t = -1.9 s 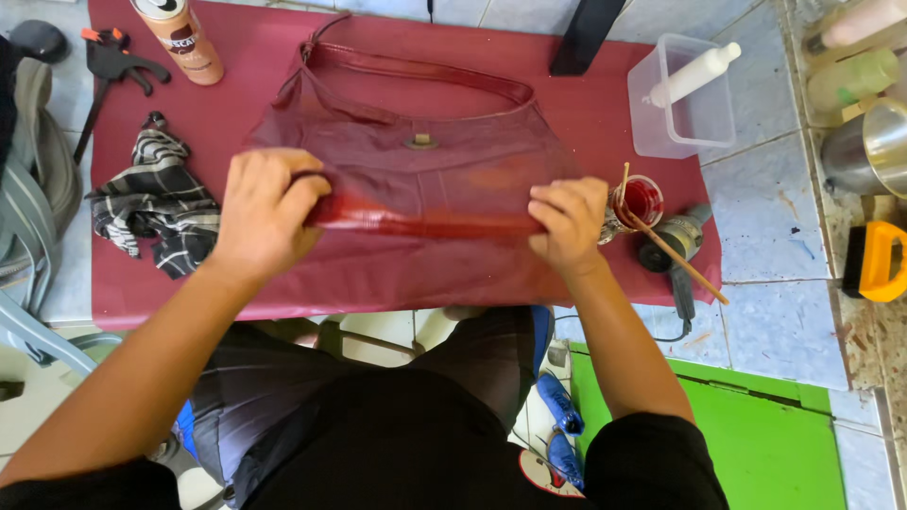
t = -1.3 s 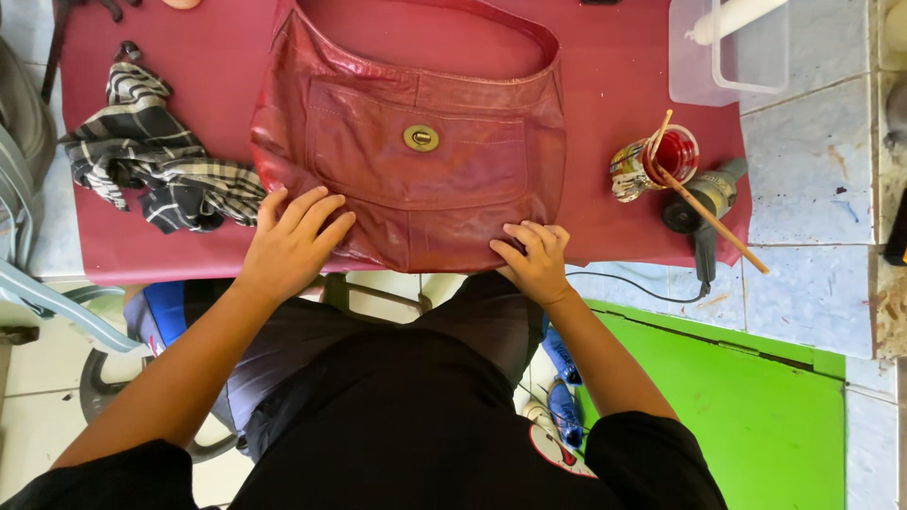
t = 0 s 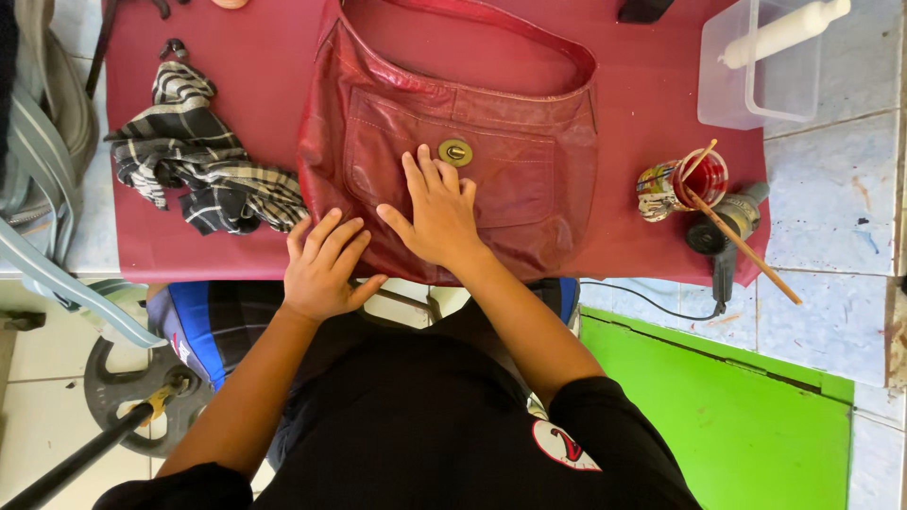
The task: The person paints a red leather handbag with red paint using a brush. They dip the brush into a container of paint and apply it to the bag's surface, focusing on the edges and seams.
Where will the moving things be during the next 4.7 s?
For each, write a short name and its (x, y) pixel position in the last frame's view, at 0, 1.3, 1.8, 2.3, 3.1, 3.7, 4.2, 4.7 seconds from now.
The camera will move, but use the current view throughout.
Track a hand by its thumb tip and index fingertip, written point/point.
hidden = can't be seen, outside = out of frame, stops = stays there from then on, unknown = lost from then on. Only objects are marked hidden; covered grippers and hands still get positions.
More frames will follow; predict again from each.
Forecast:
right hand: (382, 209)/(408, 155) (424, 203)/(422, 188) (421, 184)/(427, 125) (421, 184)/(424, 119) (420, 190)/(435, 113) (420, 192)/(429, 115) (420, 194)/(427, 118) (418, 195)/(424, 125)

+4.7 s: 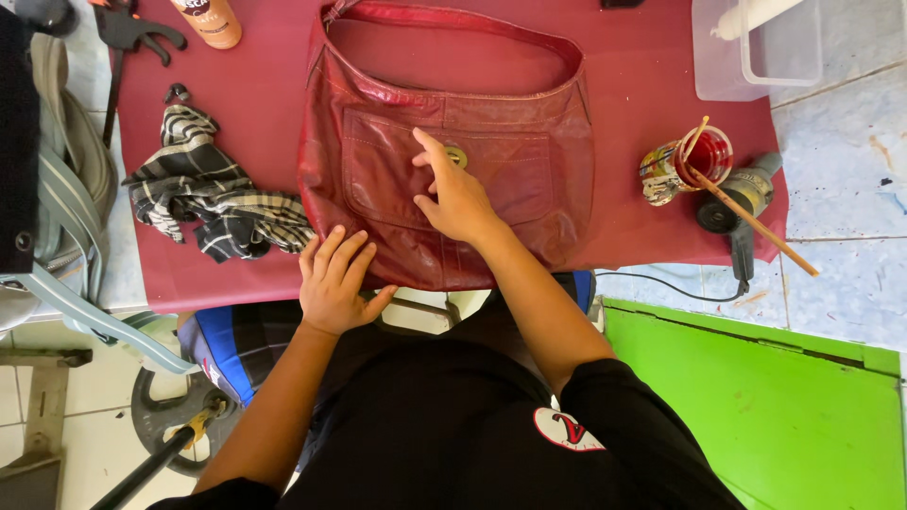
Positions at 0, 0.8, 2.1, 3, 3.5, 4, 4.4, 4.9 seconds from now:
left hand: (398, 284)/(375, 245) (399, 283)/(376, 244) (451, 182)/(446, 125) (442, 166)/(450, 135) (441, 165)/(441, 152) (442, 168)/(441, 157) (443, 164)/(438, 160) (447, 163)/(432, 164)
right hand: (419, 202)/(418, 134) (421, 205)/(406, 175) (519, 288)/(509, 281) (533, 319)/(536, 321) stops

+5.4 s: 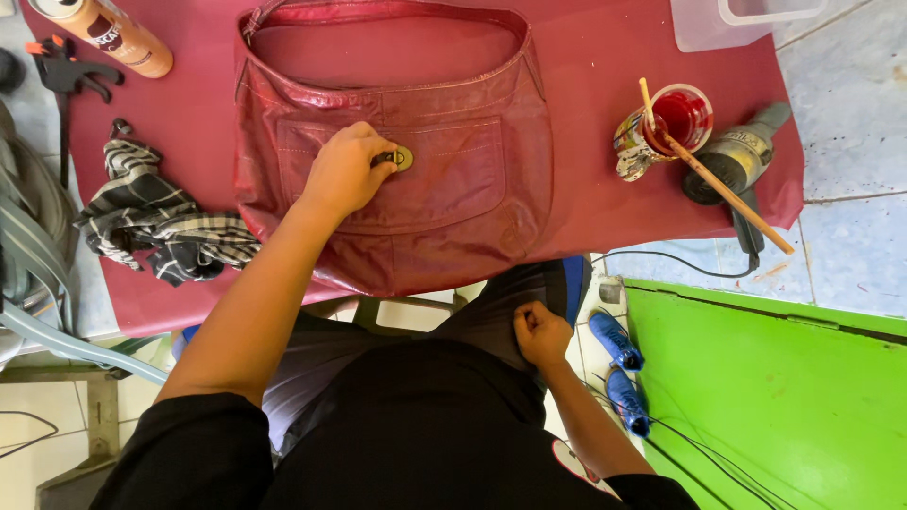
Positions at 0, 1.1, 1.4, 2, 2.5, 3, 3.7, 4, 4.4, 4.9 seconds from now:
left hand: (390, 169)/(392, 151) (346, 227)/(339, 185) (298, 263)/(265, 236) (294, 265)/(301, 239) (277, 234)/(279, 245) (277, 259)/(287, 254) (326, 290)/(298, 241) (326, 295)/(300, 253) stops
right hand: (519, 312)/(520, 313) (521, 312)/(522, 312) (504, 315)/(505, 315) (429, 284)/(422, 239) (440, 276)/(425, 249) (439, 283)/(426, 250) (352, 289)/(360, 219) (351, 290)/(363, 217) (328, 282)/(341, 210) (289, 271)/(291, 198)

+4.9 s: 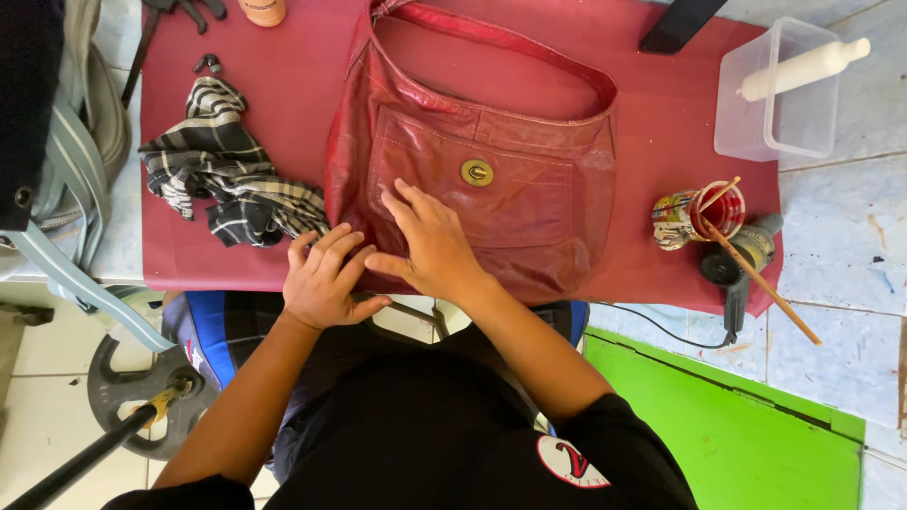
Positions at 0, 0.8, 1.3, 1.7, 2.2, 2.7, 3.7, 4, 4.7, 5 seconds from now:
right hand: (366, 264)/(383, 193) (327, 195)/(317, 143) (517, 232)/(543, 204) (556, 175)/(578, 141) (575, 175)/(586, 161) (563, 174)/(575, 149) (618, 310)/(580, 301) (618, 347)/(561, 355) (582, 154)/(585, 145) (576, 151)/(582, 145)

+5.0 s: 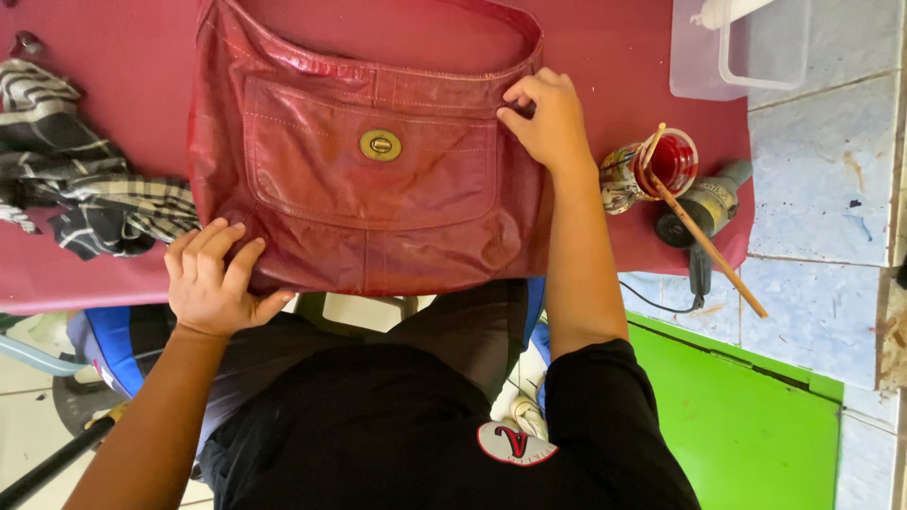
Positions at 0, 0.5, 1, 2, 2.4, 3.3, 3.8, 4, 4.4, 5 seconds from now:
long wooden paintbrush: (706, 244) (706, 244) (706, 244) (706, 244) (706, 244) (676, 270) (685, 261) (689, 262) (695, 282) (687, 276)
right hand: (502, 111)/(506, 104) (496, 110)/(511, 107) (513, 101)/(510, 99) (571, 269)/(587, 269) (667, 227)/(737, 242) (677, 248)/(672, 238) (691, 244)/(677, 239) (696, 245)/(683, 239) (704, 262)/(689, 260) (699, 252)/(691, 238)

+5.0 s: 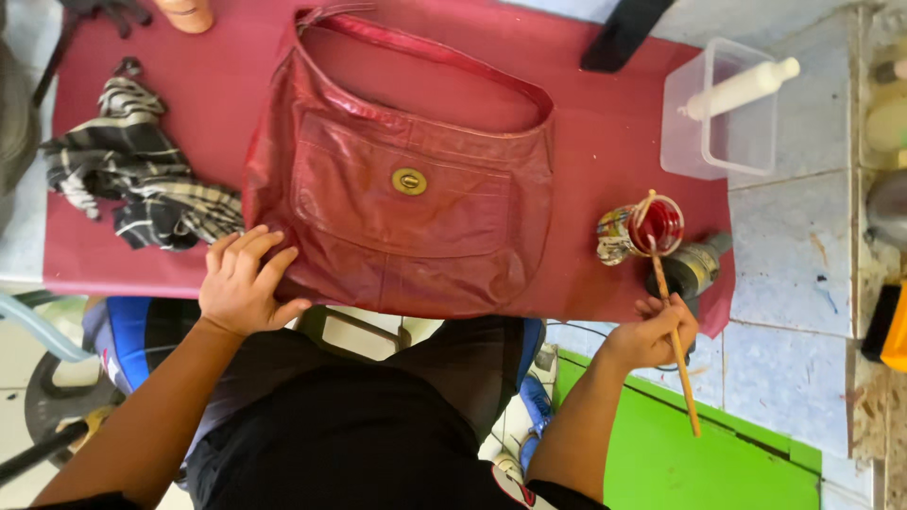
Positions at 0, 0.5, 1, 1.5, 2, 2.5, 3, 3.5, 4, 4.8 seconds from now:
red leather handbag: (400, 194) (396, 203) (379, 207) (355, 205) (366, 202) (367, 201) (366, 200) (370, 196) stops
long wooden paintbrush: (672, 329) (727, 357) (624, 288) (395, 179) (386, 158) (392, 127) (362, 89) (363, 88) (369, 102) (385, 112)
right hand: (683, 310)/(676, 297) (744, 363)/(735, 349) (649, 293)/(638, 293) (386, 158)/(389, 161) (371, 135)/(375, 144) (378, 103)/(379, 114) (341, 67)/(346, 79) (339, 67)/(343, 75) (342, 93)/(344, 103) (364, 94)/(365, 102)

